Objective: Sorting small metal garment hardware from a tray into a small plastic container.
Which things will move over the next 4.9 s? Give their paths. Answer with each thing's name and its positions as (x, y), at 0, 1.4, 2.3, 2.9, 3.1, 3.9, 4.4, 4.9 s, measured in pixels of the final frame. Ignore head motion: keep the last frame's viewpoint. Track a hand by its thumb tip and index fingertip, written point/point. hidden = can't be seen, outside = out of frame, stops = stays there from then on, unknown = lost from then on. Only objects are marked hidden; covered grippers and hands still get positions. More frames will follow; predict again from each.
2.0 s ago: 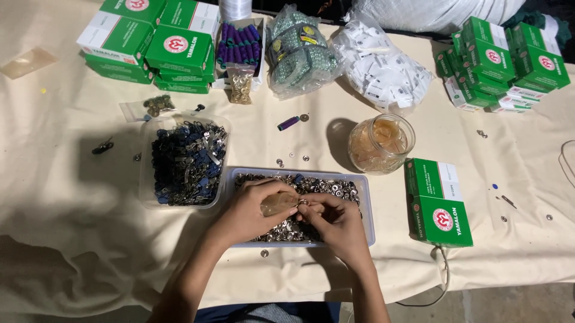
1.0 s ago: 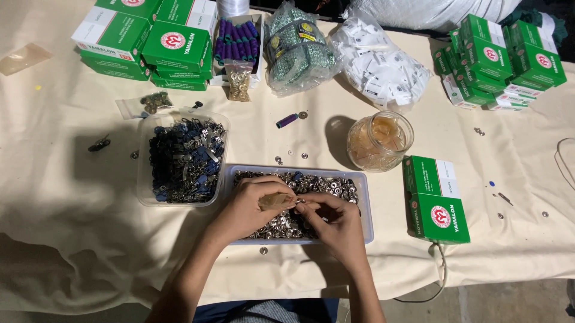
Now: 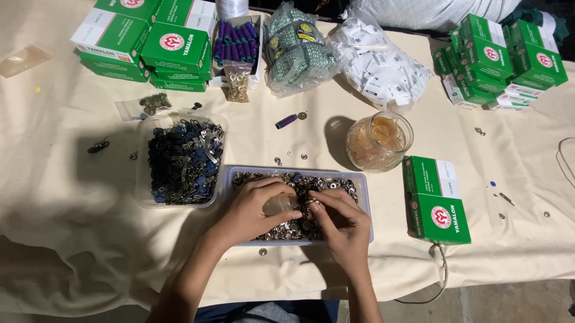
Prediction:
small translucent amber plastic pouch: (279, 205) (266, 175) (271, 182) (271, 177) (276, 182) (276, 195) (280, 195) (279, 200)
left hand: (301, 214)/(294, 200) (275, 189)/(276, 164) (283, 183)/(283, 161) (281, 180)/(283, 158) (283, 189)/(288, 167) (289, 204)/(294, 169) (296, 206)/(296, 170) (297, 216)/(299, 179)
right hand: (312, 206)/(310, 193) (325, 203)/(320, 191) (311, 195)/(307, 186) (302, 197)/(299, 181) (301, 194)/(299, 184) (302, 193)/(301, 180) (309, 194)/(312, 182) (302, 202)/(301, 185)

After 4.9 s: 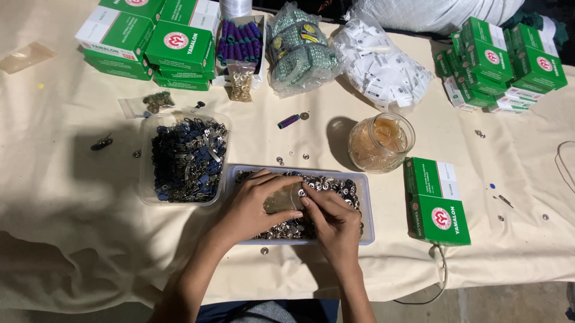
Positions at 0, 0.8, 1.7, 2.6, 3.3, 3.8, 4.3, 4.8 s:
small translucent amber plastic pouch: (282, 199) (283, 197) (283, 199) (278, 174) (282, 180) (283, 183) (279, 185) (278, 192)
left hand: (300, 215)/(302, 179) (300, 210)/(299, 176) (299, 214)/(297, 181) (283, 177)/(288, 165) (287, 180)/(292, 180) (293, 185)/(296, 183) (290, 187)/(293, 180) (288, 200)/(298, 173)
right hand: (305, 201)/(304, 184) (312, 197)/(311, 176) (319, 197)/(310, 182) (315, 189)/(311, 181) (303, 192)/(302, 185) (301, 194)/(297, 186) (297, 196)/(296, 189) (302, 200)/(295, 195)

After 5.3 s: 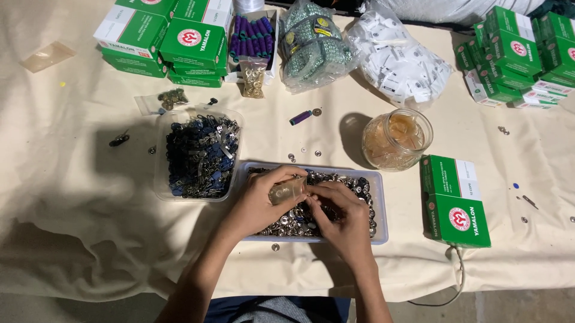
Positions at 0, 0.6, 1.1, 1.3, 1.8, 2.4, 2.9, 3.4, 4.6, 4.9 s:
left hand: (301, 199)/(310, 174) (295, 194)/(305, 162) (293, 200)/(306, 178) (292, 196)/(305, 176) (295, 199)/(307, 176) (308, 205)/(314, 172) (309, 217)/(312, 183) (309, 215)/(310, 179) (305, 194)/(307, 179) (307, 201)/(307, 174)
right hand: (309, 199)/(306, 188) (323, 192)/(313, 187) (314, 192)/(311, 185) (312, 194)/(312, 185) (315, 190)/(315, 189) (310, 199)/(310, 191) (315, 201)/(314, 193) (315, 200)/(319, 188) (303, 221)/(298, 212) (309, 212)/(307, 207)

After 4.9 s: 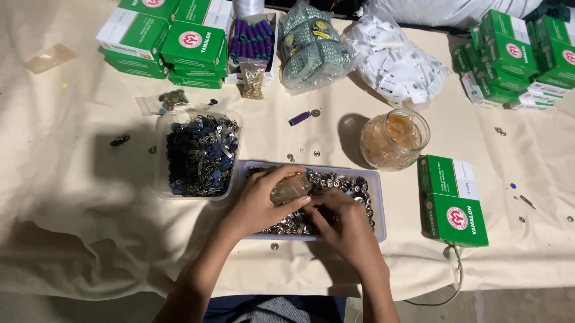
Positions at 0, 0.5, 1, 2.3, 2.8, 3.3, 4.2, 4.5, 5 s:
small translucent amber plastic pouch: (290, 189) (289, 191) (286, 182) (294, 196) (294, 197) (294, 197) (286, 174) stops
left hand: (305, 199)/(305, 172) (307, 208)/(306, 173) (301, 190)/(305, 171) (308, 213)/(311, 182) (309, 213)/(311, 186) (308, 208)/(310, 184) (290, 172)/(300, 167) (289, 168)/(298, 164) (291, 177)/(296, 159)
right hand: (308, 210)/(305, 205) (323, 188)/(324, 184) (329, 191)/(324, 181) (325, 198)/(321, 186) (314, 204)/(307, 194) (315, 204)/(309, 195) (325, 199)/(314, 188) (312, 199)/(308, 181) (335, 189)/(326, 179)

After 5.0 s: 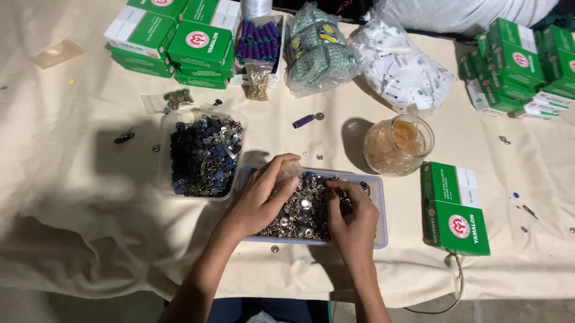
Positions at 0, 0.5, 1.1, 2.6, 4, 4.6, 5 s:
small translucent amber plastic pouch: (287, 172) (289, 179) (295, 189) (292, 177) (295, 192) (287, 171) (289, 190)
left hand: (294, 179)/(300, 162) (299, 184)/(303, 162) (309, 202)/(309, 173) (299, 181)/(305, 164) (310, 208)/(312, 176) (293, 177)/(299, 166) (307, 199)/(297, 194)
right hand: (338, 193)/(329, 183) (317, 211)/(317, 204) (332, 196)/(330, 193) (317, 203)/(315, 195) (327, 197)/(319, 190) (316, 222)/(318, 211) (330, 214)/(323, 204)

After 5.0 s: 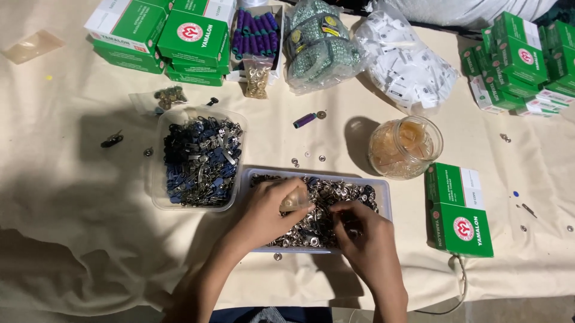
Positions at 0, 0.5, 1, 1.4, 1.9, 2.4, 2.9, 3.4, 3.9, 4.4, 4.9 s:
small translucent amber plastic pouch: (295, 198) (300, 214) (294, 194) (296, 201) (295, 201) (299, 206) (292, 192) (278, 177) (281, 172) (286, 170) (281, 169)
left hand: (313, 208)/(304, 202) (304, 215)/(313, 210) (309, 196)/(308, 188) (302, 207)/(311, 193) (312, 206)/(309, 194) (318, 215)/(316, 197) (310, 200)/(310, 180) (299, 182)/(292, 162) (288, 183)/(292, 157) (292, 176)/(296, 159) (285, 174)/(291, 154)
right hand: (337, 223)/(330, 212) (326, 220)/(324, 210) (335, 213)/(333, 209) (338, 202)/(330, 193) (328, 215)/(330, 206) (333, 204)/(328, 198) (334, 207)/(327, 190) (302, 221)/(296, 209) (296, 216)/(295, 203) (301, 216)/(297, 206) (274, 223)/(276, 205)

